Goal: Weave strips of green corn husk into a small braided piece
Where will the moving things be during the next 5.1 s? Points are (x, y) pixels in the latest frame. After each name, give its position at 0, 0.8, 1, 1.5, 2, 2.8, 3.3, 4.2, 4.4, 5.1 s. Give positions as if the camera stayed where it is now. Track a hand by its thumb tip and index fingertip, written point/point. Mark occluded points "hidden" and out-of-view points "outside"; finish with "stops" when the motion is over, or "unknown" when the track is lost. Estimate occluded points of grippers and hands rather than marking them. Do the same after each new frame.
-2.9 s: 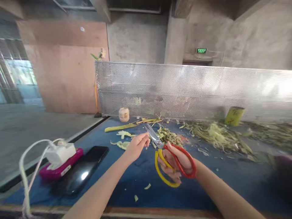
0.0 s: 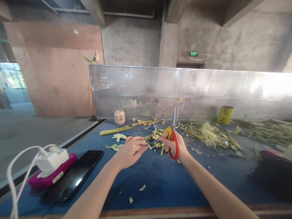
scissors with red and yellow handles: (173, 135) (168, 139) (170, 135) (179, 132) (188, 142) (206, 165) stops
long green corn husk: (116, 130) (116, 130) (116, 130) (116, 130) (116, 130) (116, 130) (119, 130) (122, 115) (128, 118) (132, 122)
left hand: (146, 149)/(151, 149) (132, 150)/(142, 132) (118, 146)/(126, 131) (113, 149)/(121, 137) (114, 148)/(121, 136) (107, 134)/(106, 130) (110, 133)/(109, 128) (117, 127)/(110, 118) (124, 134)/(117, 124) (131, 138)/(125, 130)
right hand: (158, 139)/(166, 136) (159, 142)/(163, 140) (165, 140)/(170, 136) (178, 138)/(179, 136) unknown

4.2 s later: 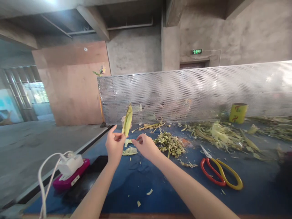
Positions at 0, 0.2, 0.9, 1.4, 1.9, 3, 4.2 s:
long green corn husk: (128, 122) (133, 124) (138, 128) (135, 128) (138, 129) (127, 137) (119, 144)
left hand: (124, 134)/(116, 126) (130, 139)/(123, 131) (137, 143)/(131, 136) (137, 143)/(132, 137) (134, 143)/(130, 137) (120, 126)/(109, 112) (93, 155)/(93, 134)
right hand: (133, 141)/(137, 143) (132, 137)/(135, 140) (140, 144)/(141, 144) (141, 143)/(142, 135) (144, 143)/(142, 141) (139, 149)/(133, 147) (144, 144)/(136, 143)

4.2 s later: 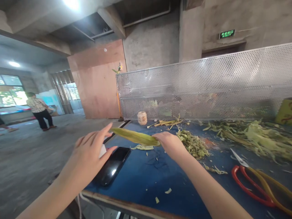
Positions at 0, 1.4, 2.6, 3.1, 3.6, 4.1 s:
long green corn husk: (136, 137) (166, 164) (170, 176) (160, 161) (164, 168) (171, 172)
left hand: (114, 145)/(114, 125) (146, 161)/(149, 138) (167, 150)/(157, 128) (166, 141)/(161, 126) (168, 139)/(168, 123) (171, 141)/(172, 123)
right hand: (161, 140)/(153, 138) (198, 131)/(183, 122) (165, 142)/(166, 135) (175, 142)/(172, 132) (175, 141)/(170, 134) (177, 140)/(173, 131)

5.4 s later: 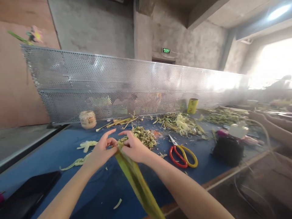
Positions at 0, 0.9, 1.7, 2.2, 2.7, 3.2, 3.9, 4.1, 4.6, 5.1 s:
long green corn husk: (137, 181) (134, 173) (133, 167) (135, 173) (133, 173) (129, 174) (132, 169) (132, 168) (133, 167) (135, 167)
left hand: (119, 146)/(116, 129) (122, 150)/(123, 131) (127, 138)/(123, 134) (122, 137)/(121, 131) (125, 142)/(121, 132) (125, 142)/(119, 130) (128, 142)/(119, 127) (129, 145)/(115, 128) (129, 145)/(120, 131) (131, 146)/(118, 128)
right hand: (124, 149)/(119, 136) (128, 141)/(127, 132) (127, 138)/(128, 137) (126, 140)/(133, 141) (129, 138)/(134, 139) (129, 138)/(135, 140) (133, 133)/(138, 136) (133, 133)/(137, 136) stops

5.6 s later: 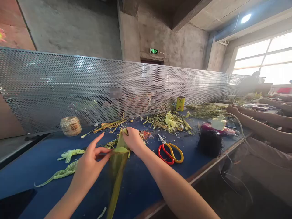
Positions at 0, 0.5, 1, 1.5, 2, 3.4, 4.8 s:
long green corn husk: (118, 172) (126, 156) (138, 164) (137, 177) (130, 176) stops
narrow green corn husk strip: hidden hidden (70, 199) (115, 163) (113, 163) (114, 151) (114, 153)
right hand: (123, 133)/(125, 136) (136, 125)/(135, 128) (129, 133)/(130, 134) (127, 138)/(120, 139) (118, 130)/(119, 131) (111, 143)/(112, 144) (113, 144)/(116, 147)

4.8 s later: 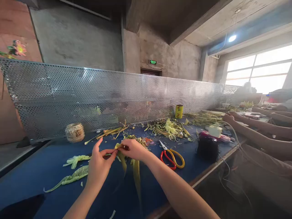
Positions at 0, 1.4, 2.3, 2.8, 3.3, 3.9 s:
narrow green corn husk strip: (122, 158) (123, 154) (123, 163) (125, 160) (123, 155) (127, 146)
right hand: (120, 150)/(123, 152) (121, 143)/(127, 147) (120, 145)/(126, 151) (120, 145)/(127, 149) (119, 148)/(128, 152) (126, 135)/(130, 142)

